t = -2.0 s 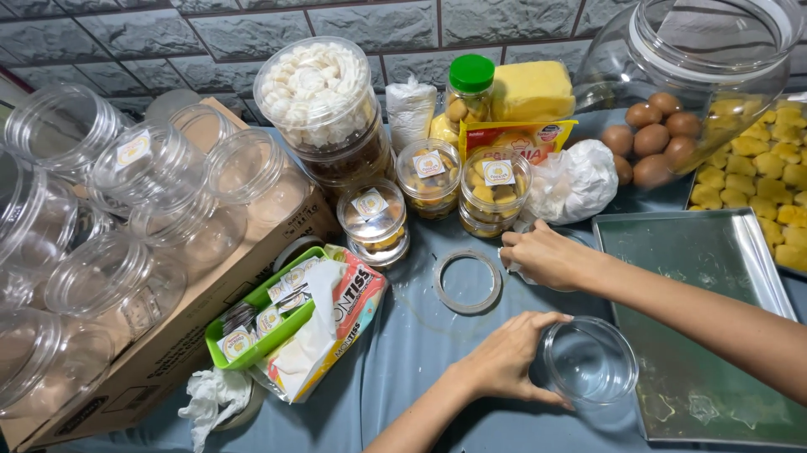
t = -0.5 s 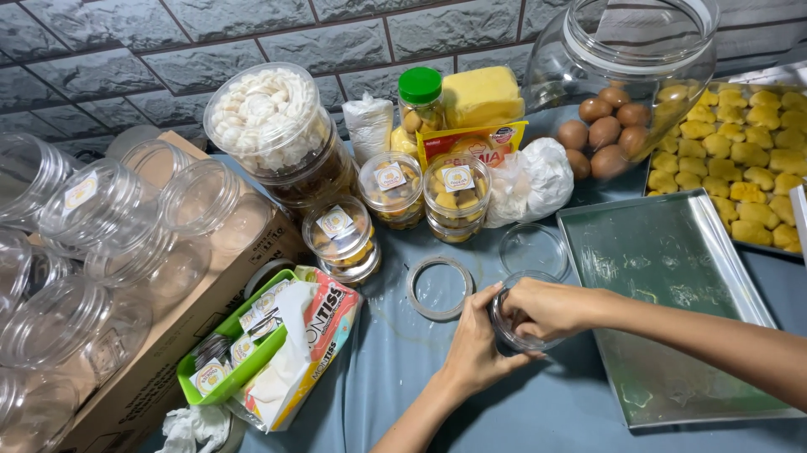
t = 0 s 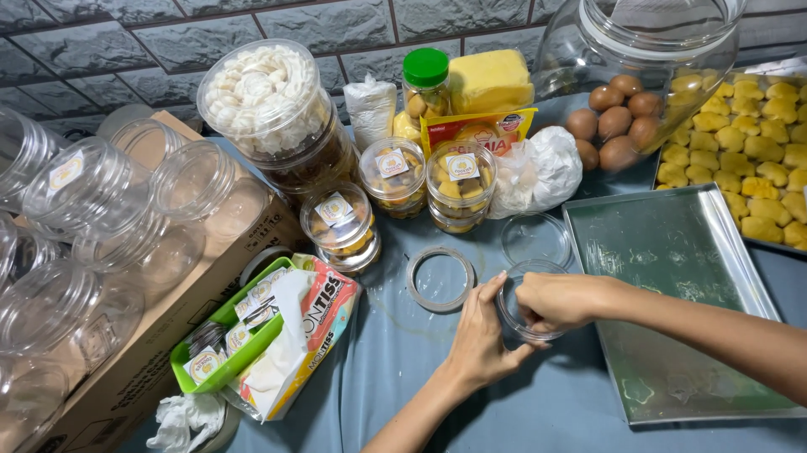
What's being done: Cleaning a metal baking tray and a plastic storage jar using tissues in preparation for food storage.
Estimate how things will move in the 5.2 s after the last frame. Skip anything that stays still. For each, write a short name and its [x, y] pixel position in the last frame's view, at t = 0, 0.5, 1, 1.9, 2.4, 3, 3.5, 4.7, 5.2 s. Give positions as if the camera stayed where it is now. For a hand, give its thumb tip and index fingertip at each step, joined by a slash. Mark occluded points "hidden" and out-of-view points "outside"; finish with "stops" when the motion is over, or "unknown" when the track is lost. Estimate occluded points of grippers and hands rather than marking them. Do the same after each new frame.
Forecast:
crumpled white tissue: hidden hidden [526, 327] [437, 285] [444, 288] stops
metal tray of teardrop-shaped yellow pastries: outside outside outside outside outside outside outside [773, 290] [714, 291]
left hand: [543, 344]/[501, 276] [544, 345]/[500, 276] [541, 347]/[506, 279] [546, 354]/[507, 287] [544, 354]/[503, 280] [584, 380]/[582, 366] [609, 354]/[599, 327] [600, 355]/[591, 339] [604, 348]/[595, 332]
right hand: [541, 322]/[546, 336] [537, 325]/[555, 316] [533, 332]/[546, 328] [449, 291]/[436, 267] [640, 214]/[624, 200] [741, 267]/[752, 268] [797, 292]/outside [633, 320]/[650, 334] [590, 315]/[613, 329]

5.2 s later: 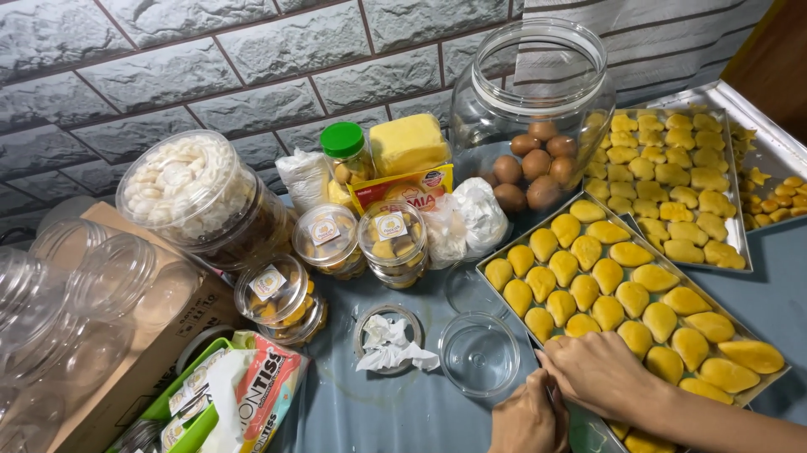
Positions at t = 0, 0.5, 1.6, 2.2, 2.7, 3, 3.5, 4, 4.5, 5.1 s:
small clear plastic jar: [479, 355] [479, 355] [482, 353] [482, 356] [484, 353] [483, 353] [498, 359] [497, 368] stops
yellow teardrop pastry: [498, 272] [498, 272] [436, 342] [436, 362] stops
yellow teardrop pastry: [521, 259] [521, 259] [521, 259] [521, 259] [505, 258] [506, 257] [474, 272] [454, 342] stops
left hand: [556, 390]/[545, 374] [520, 406]/[490, 414] [517, 399]/[450, 342] [506, 389]/[452, 343] [518, 391]/[457, 346] [517, 391]/[456, 345] [524, 403]/[464, 323] [525, 402]/[461, 341] [527, 404]/[463, 341] [533, 408]/[458, 337]
right hand: [539, 356]/[565, 368] [509, 286]/[513, 261] [483, 354]/[471, 333] [490, 360]/[480, 375] [516, 259]/[528, 243] [509, 271]/[529, 244] [501, 289]/[502, 279] [480, 358]/[476, 351] [503, 364]/[497, 368] [497, 344]/[501, 353]

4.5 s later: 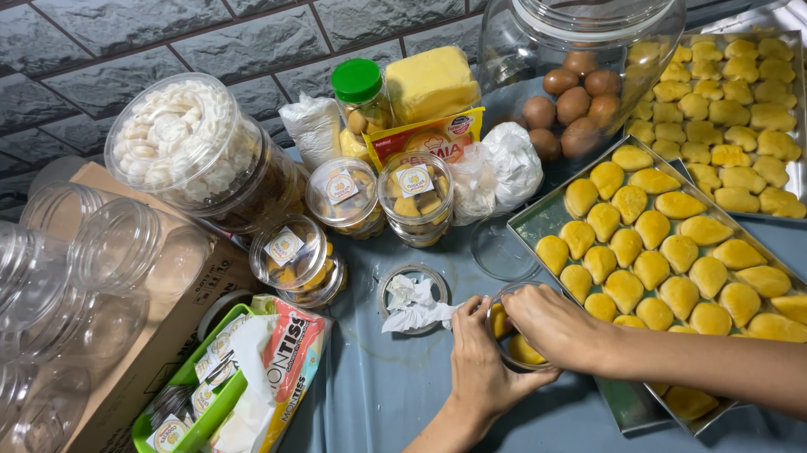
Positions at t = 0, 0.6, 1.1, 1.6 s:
yellow teardrop pastry: [580, 196] [580, 196] [576, 200] [538, 297]
left hand: [558, 364]/[490, 302] [567, 370]/[487, 300] [545, 373]/[500, 297] [573, 387]/[497, 321]
right hand: [529, 323]/[522, 327] [526, 304]/[528, 313] [564, 202]/[588, 187] [537, 301]/[529, 286]

